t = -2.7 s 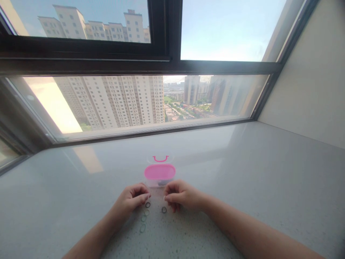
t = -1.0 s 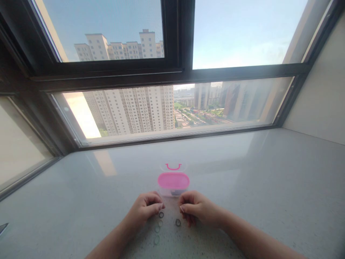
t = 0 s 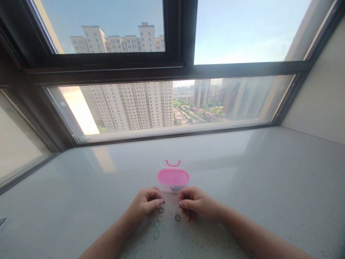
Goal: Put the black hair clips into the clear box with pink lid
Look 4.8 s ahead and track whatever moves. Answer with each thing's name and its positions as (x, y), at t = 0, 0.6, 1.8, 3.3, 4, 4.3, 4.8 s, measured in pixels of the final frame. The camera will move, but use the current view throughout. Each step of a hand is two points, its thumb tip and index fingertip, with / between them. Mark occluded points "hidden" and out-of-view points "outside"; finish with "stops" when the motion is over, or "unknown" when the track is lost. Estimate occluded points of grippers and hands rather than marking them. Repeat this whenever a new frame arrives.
left hand: (162, 202)/(163, 206) (163, 201)/(162, 204) (164, 200)/(162, 204) (164, 199)/(160, 204) (164, 194)/(160, 200) (164, 196)/(161, 202) (164, 197)/(162, 202)

